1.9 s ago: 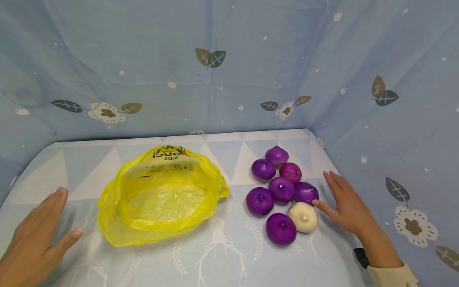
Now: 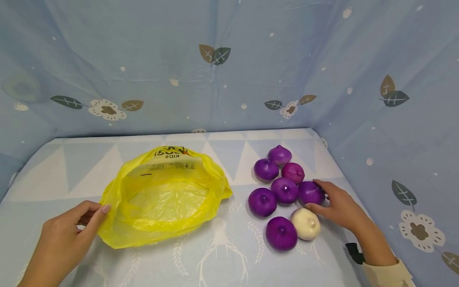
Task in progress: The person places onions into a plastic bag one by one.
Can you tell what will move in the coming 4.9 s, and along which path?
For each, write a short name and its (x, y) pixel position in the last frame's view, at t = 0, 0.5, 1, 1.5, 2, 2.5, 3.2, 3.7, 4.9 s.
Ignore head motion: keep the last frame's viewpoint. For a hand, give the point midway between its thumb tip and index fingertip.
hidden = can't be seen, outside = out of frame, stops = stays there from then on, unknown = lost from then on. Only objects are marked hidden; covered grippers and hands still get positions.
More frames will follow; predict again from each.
purple onion: (311, 194) (308, 184) (274, 175) (213, 187) (171, 198) (138, 200) (139, 187) (138, 185) (136, 183)
right hand: (309, 194) (306, 185) (272, 177) (212, 190) (168, 202) (138, 200) (139, 189) stops

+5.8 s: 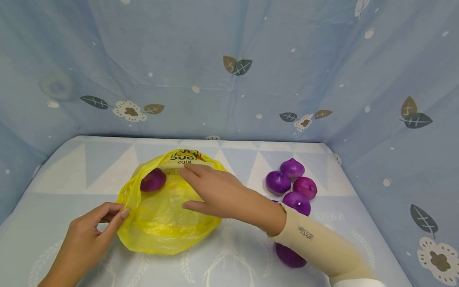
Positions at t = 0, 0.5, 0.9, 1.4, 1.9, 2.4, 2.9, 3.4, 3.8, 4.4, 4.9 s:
purple onion: (276, 209) (276, 209) (276, 209) (276, 209) (276, 209) (273, 215) (273, 215) (272, 210) (264, 204) (246, 202) (212, 209)
right hand: (179, 189) (234, 201) (257, 207) (270, 210) (270, 216) (269, 216) (269, 216) (268, 211) (262, 205) (243, 204) (210, 211)

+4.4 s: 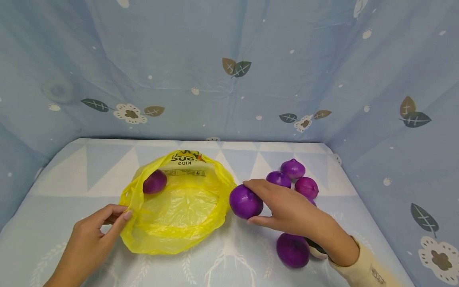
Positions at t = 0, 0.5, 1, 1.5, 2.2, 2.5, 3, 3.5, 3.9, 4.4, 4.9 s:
purple onion: (246, 202) (212, 209) (191, 208) (173, 202) (169, 186) (167, 183) (171, 177) (173, 176) (173, 175) (174, 174) (177, 174)
right hand: (244, 204) (211, 211) (191, 210) (173, 205) (170, 189) (168, 185) (172, 178) (175, 177) (174, 174) (174, 175) (182, 183)

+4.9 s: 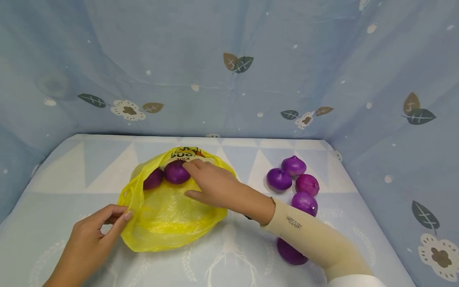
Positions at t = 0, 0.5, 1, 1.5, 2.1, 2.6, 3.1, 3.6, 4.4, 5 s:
purple onion: (290, 252) (290, 252) (290, 252) (290, 252) (290, 252) (285, 249) (275, 246) (259, 226) (226, 199) (197, 195)
right hand: (182, 181) (214, 201) (246, 213) (277, 230) (279, 241) (278, 250) (270, 246) (255, 225) (220, 199) (197, 195)

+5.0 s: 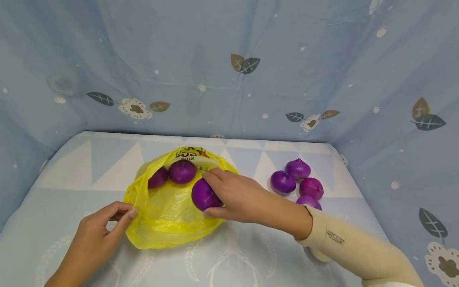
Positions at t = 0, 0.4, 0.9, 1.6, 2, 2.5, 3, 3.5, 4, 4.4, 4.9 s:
purple onion: (207, 195) (197, 192) (195, 189) (200, 181) (202, 173) (202, 168) (201, 166) (205, 164) (209, 165) stops
right hand: (202, 195) (193, 192) (192, 190) (198, 183) (202, 172) (202, 168) (201, 165) (202, 174) (211, 180) (223, 191) (262, 200)

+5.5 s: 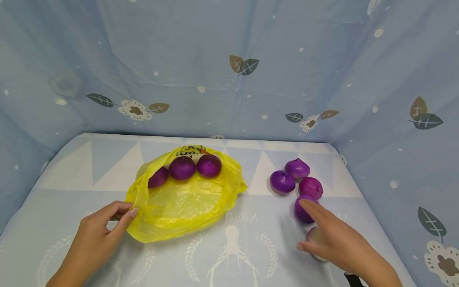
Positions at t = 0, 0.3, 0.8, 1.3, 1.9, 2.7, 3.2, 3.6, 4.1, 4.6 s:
white onion: (316, 242) (316, 242) (316, 242) (322, 246) (308, 242) (259, 216) (227, 203) (199, 196) (179, 194) (164, 198)
right hand: (295, 224) (315, 236) (325, 247) (322, 246) (304, 239) (261, 212) (230, 201) (203, 196) (184, 196) (167, 202)

